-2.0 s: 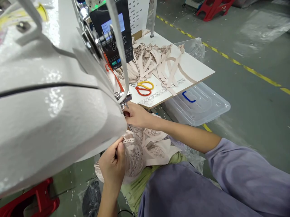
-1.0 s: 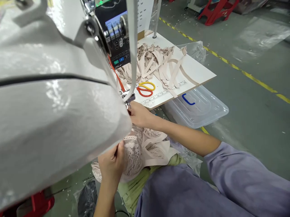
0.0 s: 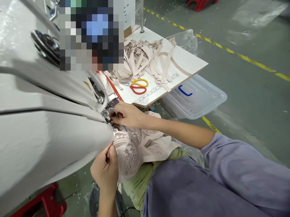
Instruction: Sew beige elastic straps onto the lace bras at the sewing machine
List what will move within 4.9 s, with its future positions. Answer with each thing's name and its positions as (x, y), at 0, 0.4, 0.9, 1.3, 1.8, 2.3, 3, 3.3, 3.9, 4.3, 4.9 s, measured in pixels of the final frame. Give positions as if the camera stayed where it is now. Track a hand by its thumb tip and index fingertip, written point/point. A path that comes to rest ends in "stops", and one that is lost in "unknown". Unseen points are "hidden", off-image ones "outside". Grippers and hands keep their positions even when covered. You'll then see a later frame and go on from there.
beige lace bra: (137, 149) (135, 150) (136, 149) (142, 161) (161, 153) (146, 153) (147, 160) (147, 161) hidden hidden (178, 142)
left hand: (111, 149)/(110, 143) (110, 147)/(110, 143) (110, 146)/(110, 145) (122, 149)/(126, 149) (154, 174)/(153, 177) (110, 168)/(106, 165) (142, 179)/(144, 179) (137, 180)/(140, 174) unknown
right hand: (113, 120)/(112, 119) (113, 120)/(112, 118) (114, 119)/(113, 118) (114, 121)/(115, 121) (157, 116)/(162, 114) (200, 89)/(204, 94) (146, 177)/(144, 172) (146, 175)/(146, 172) unknown

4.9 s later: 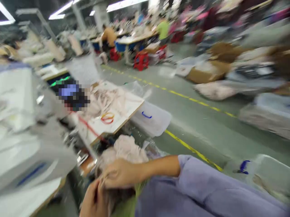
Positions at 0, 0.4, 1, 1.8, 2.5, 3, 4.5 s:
beige lace bra: (125, 154) (104, 183) (104, 181) (101, 177) (96, 179) (99, 171) (99, 170)
right hand: (105, 192)/(104, 190) (99, 181)/(100, 184) (102, 188)/(103, 193) (86, 170)/(91, 169) (88, 169)/(84, 170) (90, 161)/(84, 161) (88, 160)/(83, 157)

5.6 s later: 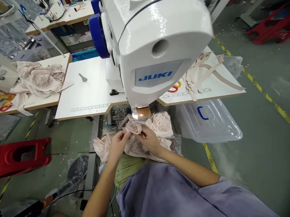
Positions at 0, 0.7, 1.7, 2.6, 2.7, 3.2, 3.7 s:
beige lace bra: (143, 143) (151, 145) (150, 142) (147, 143) (147, 143) (151, 141) (149, 145)
red and yellow scissors: (174, 87) (174, 87) (164, 140) (152, 139) (151, 138) (167, 131) hidden
left hand: (128, 131)/(129, 134) (139, 131)/(141, 136) (135, 128)/(139, 129) (137, 128)/(140, 133) (136, 128)/(139, 134) (130, 127)/(132, 129) (127, 125)/(129, 128)
right hand: (134, 134)/(134, 133) (143, 133)/(139, 131) (169, 145)/(164, 135) (154, 144)/(151, 133) (153, 143)/(149, 132) (166, 131)/(162, 125) (160, 107)/(159, 104)

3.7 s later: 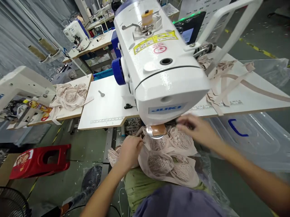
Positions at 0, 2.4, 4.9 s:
beige lace bra: (167, 165) (165, 144) (210, 187)
left hand: (142, 141)/(144, 144) (147, 133)/(150, 132) (174, 163)/(158, 147)
right hand: (177, 124)/(175, 120) (157, 119)/(156, 118) (222, 200)/(215, 188)

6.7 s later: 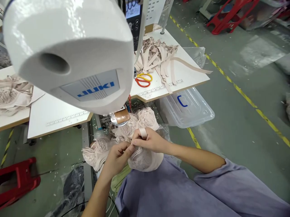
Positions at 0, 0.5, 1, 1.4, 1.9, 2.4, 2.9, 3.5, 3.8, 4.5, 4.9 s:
beige lace bra: (144, 158) (140, 155) (140, 158) (140, 160) (139, 160) (141, 156) (140, 156) (136, 156) stops
beige elastic strap: (143, 133) (143, 135) (140, 134) (134, 130) (139, 135) (135, 133) (136, 137) (135, 139) stops
left hand: (134, 146)/(131, 156) (131, 138)/(129, 150) (136, 141)/(135, 141) (135, 143)/(132, 154) (130, 144)/(130, 155) (130, 142)/(131, 154) (129, 139)/(130, 142) (128, 146)/(129, 150) (127, 146)/(128, 151) (126, 146)/(128, 152) (128, 149)/(129, 150)
right hand: (132, 141)/(134, 145) (141, 111)/(140, 119) (138, 111)/(139, 118) (134, 135)/(134, 138) (140, 141)/(133, 138) (135, 141)/(136, 146) (137, 148)/(134, 149) (134, 149)/(133, 151) (133, 151)/(130, 153) (135, 153)/(131, 154) (135, 151)/(131, 151)

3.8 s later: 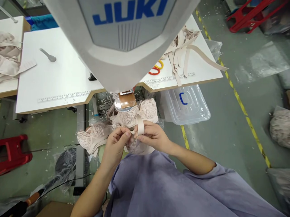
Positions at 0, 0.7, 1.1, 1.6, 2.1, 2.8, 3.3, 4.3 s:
beige lace bra: (137, 145) (137, 144) (138, 143) (139, 142) (138, 143) (137, 143) (137, 143) (146, 139)
beige elastic strap: (140, 126) (143, 128) (140, 127) (140, 127) (141, 126) (139, 127) (139, 127) (138, 119)
left hand: (131, 131)/(130, 137) (130, 132)/(131, 138) (130, 135)/(131, 136) (130, 133)/(131, 136) (131, 132)/(131, 139) (129, 133)/(131, 138) (129, 138)/(131, 135) (138, 133)/(140, 134)
right hand: (137, 138)/(133, 139) (138, 140)/(134, 140) (138, 138)/(134, 137) (139, 138)/(135, 139) (139, 138)/(137, 140) (136, 138)/(132, 138) (137, 138)/(133, 138) (138, 124)/(135, 128)

